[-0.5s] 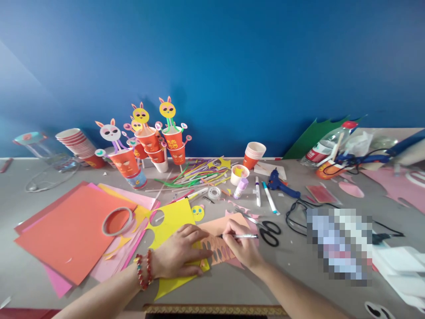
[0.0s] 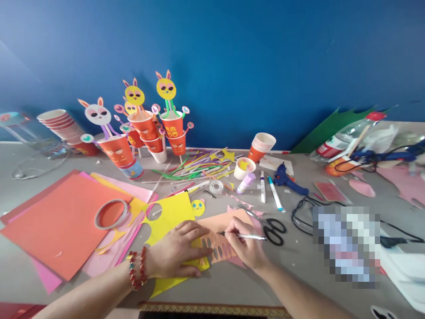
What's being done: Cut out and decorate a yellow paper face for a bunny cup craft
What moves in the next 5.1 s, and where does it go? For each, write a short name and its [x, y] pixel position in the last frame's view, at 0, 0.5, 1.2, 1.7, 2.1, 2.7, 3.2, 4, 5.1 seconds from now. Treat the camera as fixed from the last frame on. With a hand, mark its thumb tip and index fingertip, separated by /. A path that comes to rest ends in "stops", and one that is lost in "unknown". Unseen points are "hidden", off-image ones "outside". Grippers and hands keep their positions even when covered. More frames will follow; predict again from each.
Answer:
white pen with black tip: [244, 236] [244, 236] [244, 237] [247, 232] [264, 219] [268, 220] [266, 225] [243, 231] [185, 167]
black pen cap: [210, 193] [210, 193] [210, 193] [210, 193] [210, 193] [212, 196] [228, 211] hidden hidden
left hand: [203, 278]/[213, 253] [203, 279]/[213, 253] [203, 278]/[213, 252] [203, 279]/[213, 253] [206, 282]/[214, 255] [209, 196]/[208, 198] [221, 210]/[222, 210] [234, 232]/[231, 235] [190, 181]/[190, 182]
right hand: [229, 231]/[232, 240] [228, 231]/[232, 240] [227, 231]/[232, 240] [231, 230]/[235, 238] [250, 211]/[250, 213] [252, 212]/[253, 216] [253, 216]/[252, 224] [257, 216]/[260, 246] [234, 230]/[244, 245]

